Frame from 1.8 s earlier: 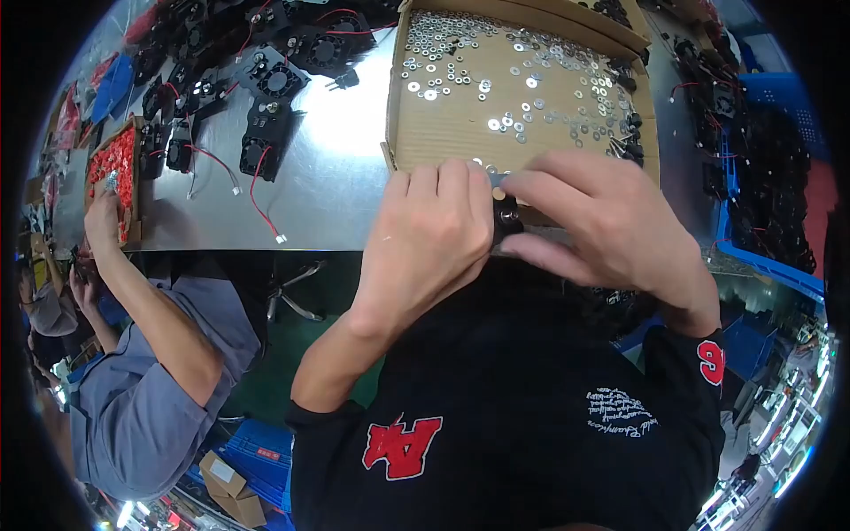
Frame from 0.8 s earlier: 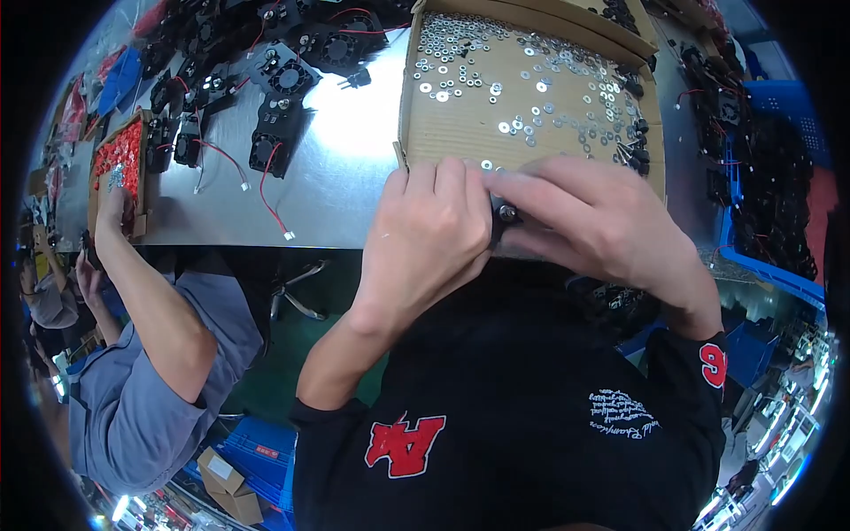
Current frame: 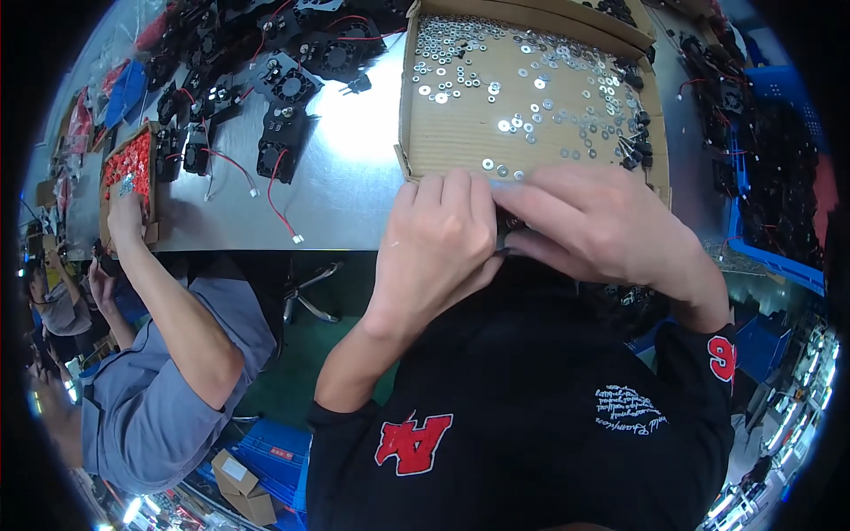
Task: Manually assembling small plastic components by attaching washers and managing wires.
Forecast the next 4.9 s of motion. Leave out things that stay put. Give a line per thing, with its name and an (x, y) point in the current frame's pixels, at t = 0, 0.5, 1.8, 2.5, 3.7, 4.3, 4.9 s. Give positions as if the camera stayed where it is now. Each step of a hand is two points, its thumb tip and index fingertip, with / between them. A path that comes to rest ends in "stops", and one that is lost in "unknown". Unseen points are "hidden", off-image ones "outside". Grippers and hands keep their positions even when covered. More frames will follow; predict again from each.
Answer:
black fan bracket assembly with red wire: (502, 222) (493, 212) (396, 204) (275, 117) (275, 146) stops
black fan bracket assembly with red wire: hidden hidden hidden hidden (505, 198) (487, 190) (439, 175)
left hand: (486, 230)/(471, 204) (478, 229)/(463, 206) (439, 201)/(406, 175) (302, 118)/(243, 101) (508, 218)/(501, 168) (480, 167)/(490, 148) (464, 165)/(444, 141)
right hand: (523, 234)/(527, 201) (533, 245)/(536, 220) (584, 243)/(596, 208) (652, 20)/(656, 14) (562, 243)/(574, 217) (561, 185)/(541, 147) (553, 200)/(545, 153)

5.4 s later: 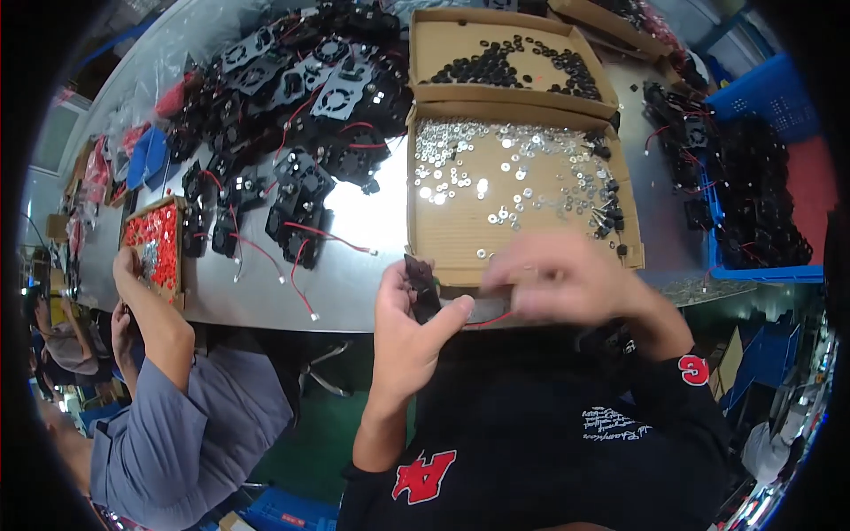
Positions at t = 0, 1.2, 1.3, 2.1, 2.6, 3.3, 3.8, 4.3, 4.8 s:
black fan bracket assembly with red wire: (422, 289) (381, 304) (381, 307) (452, 306) (490, 314) (497, 314) (500, 317) (501, 311) (508, 313)
bolt with black wheel: hidden (602, 115) (598, 97) (544, 102) (530, 284) (533, 278) (548, 296) (548, 298) (556, 297)
left hand: (469, 304)/(430, 255) (413, 313)/(391, 270) (418, 316)/(400, 274) (488, 288)/(479, 263) (522, 295)/(521, 267) (518, 302)/(509, 274) (529, 310)/(519, 285) (535, 311)/(524, 290) (541, 314)/(532, 295)
right hand: (517, 298)/(503, 283) (599, 123)/(597, 113) (596, 101)/(592, 87) (550, 97)/(542, 104) (539, 281)/(513, 282) (541, 284)/(531, 269) (559, 285)/(553, 280) (556, 295)/(552, 290) (568, 292)/(566, 284)

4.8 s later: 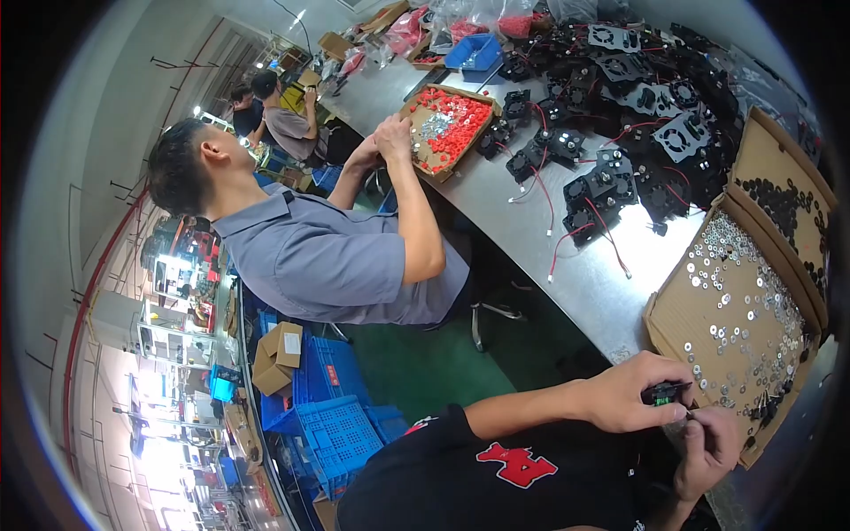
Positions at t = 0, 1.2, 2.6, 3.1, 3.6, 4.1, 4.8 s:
black fan bracket assembly with red wire: (663, 394) (637, 383) (648, 389) (647, 394) (654, 397) (655, 398) (643, 356)
bolt with black wheel: (691, 418) (666, 410) (651, 390) (646, 404) hidden hidden hidden
left hand: (678, 415)/(685, 397) (628, 308)/(679, 376) (650, 414)/(656, 361) (631, 409)/(666, 365) (642, 405)/(673, 363) (643, 380)/(667, 367) (651, 350)/(669, 295)
right hand: (700, 422)/(704, 416) (653, 423)/(674, 394) (650, 408)/(665, 387) (658, 399)/(655, 390) (667, 397)/(676, 372) (648, 416)/(692, 376) (823, 245)/(827, 239)

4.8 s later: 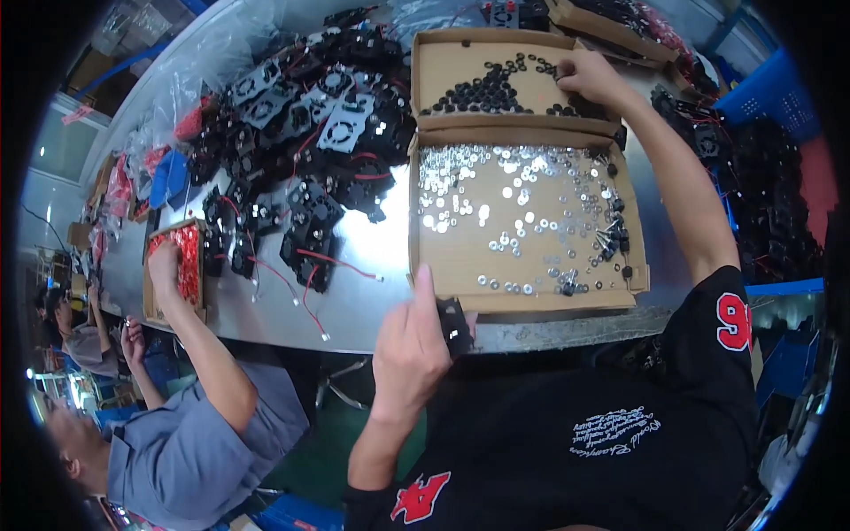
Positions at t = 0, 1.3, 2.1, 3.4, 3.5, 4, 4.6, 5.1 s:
black fan bracket assembly with red wire: (453, 328) (487, 331) (491, 330) (499, 333) (499, 336) (487, 340) (474, 333) (490, 334)
bolt with black wheel: hidden hidden hidden hidden hidden (487, 348) (471, 340) hidden
left hand: (459, 313)/(422, 268) (478, 310)/(462, 268) (470, 309)/(467, 269) (479, 326)/(480, 294) (478, 329)/(480, 295) (492, 345)/(489, 300) (492, 346)/(481, 293) (471, 322)/(477, 287)
right hand: (565, 81)/(566, 73) (510, 347)/(495, 339) (507, 357)/(490, 296) (518, 357)/(496, 320) (520, 362)/(498, 322) (512, 353)/(503, 333) (509, 344)/(498, 319) (588, 205)/(588, 195)

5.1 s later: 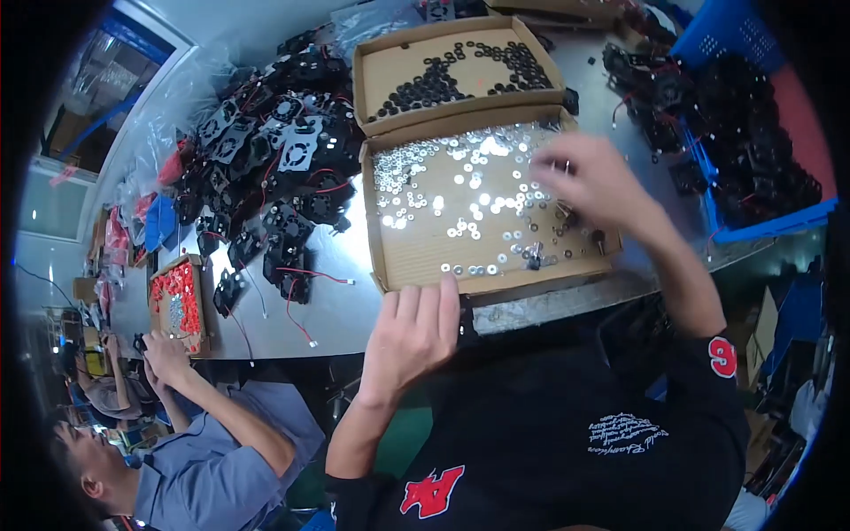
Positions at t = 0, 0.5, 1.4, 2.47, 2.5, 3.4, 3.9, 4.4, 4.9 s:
black fan bracket assembly with red wire: (464, 316) (465, 319) (469, 303) (475, 305) (475, 306) (475, 308) (470, 306) (471, 300) (471, 299)
left hand: (445, 307)/(442, 272) (443, 308)/(441, 275) (455, 304)/(446, 263) (462, 313)/(446, 264) (464, 313)/(447, 264) (465, 318)/(443, 270) (457, 305)/(445, 270) (457, 299)/(445, 270) (459, 312)/(447, 278)
right hand: (543, 172)/(542, 163) (531, 164)/(532, 155) (484, 308)/(468, 297) (446, 163)/(449, 152) (441, 155)/(445, 147) (453, 195)/(449, 189) (492, 310)/(473, 298) (491, 310)/(471, 301) (486, 303)/(471, 294)

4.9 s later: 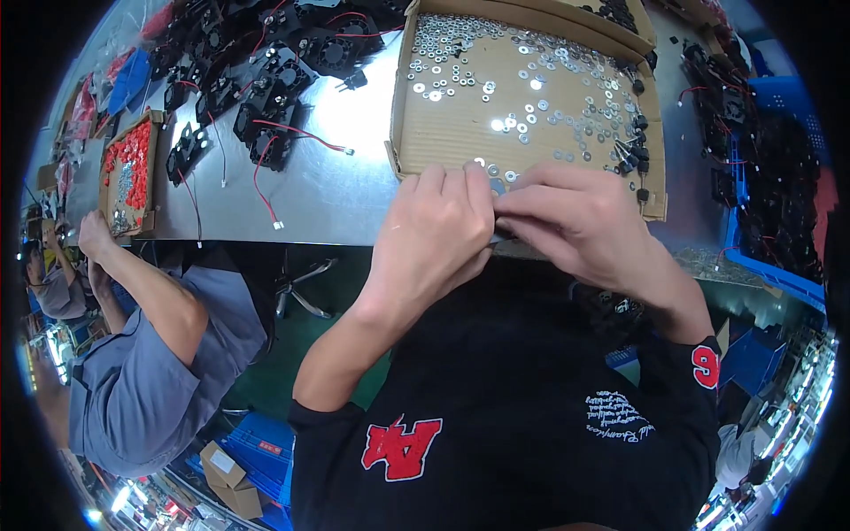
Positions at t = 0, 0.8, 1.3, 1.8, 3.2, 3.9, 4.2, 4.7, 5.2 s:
black fan bracket assembly with red wire: (498, 212) (505, 217) (504, 223) (502, 214) (502, 218) (485, 235) (479, 238) (436, 239) (266, 97)
bolt with black wheel: hidden hidden hidden hidden hidden (502, 240) (491, 244) (454, 241) hidden
left hand: (471, 224)/(471, 180) (476, 216)/(477, 175) (477, 223)/(475, 173) (482, 232)/(477, 175) (492, 226)/(486, 191) (524, 235)/(511, 186) (521, 252)/(500, 197) (480, 243)/(452, 194) (300, 99)/(248, 83)
right hand: (519, 223)/(507, 207) (505, 238)/(507, 199) (537, 272)/(539, 172) (540, 267)/(565, 166) (558, 253)/(581, 187) (547, 253)/(531, 202) (539, 276)/(514, 225) (528, 257)/(524, 219) (624, 209)/(641, 183)

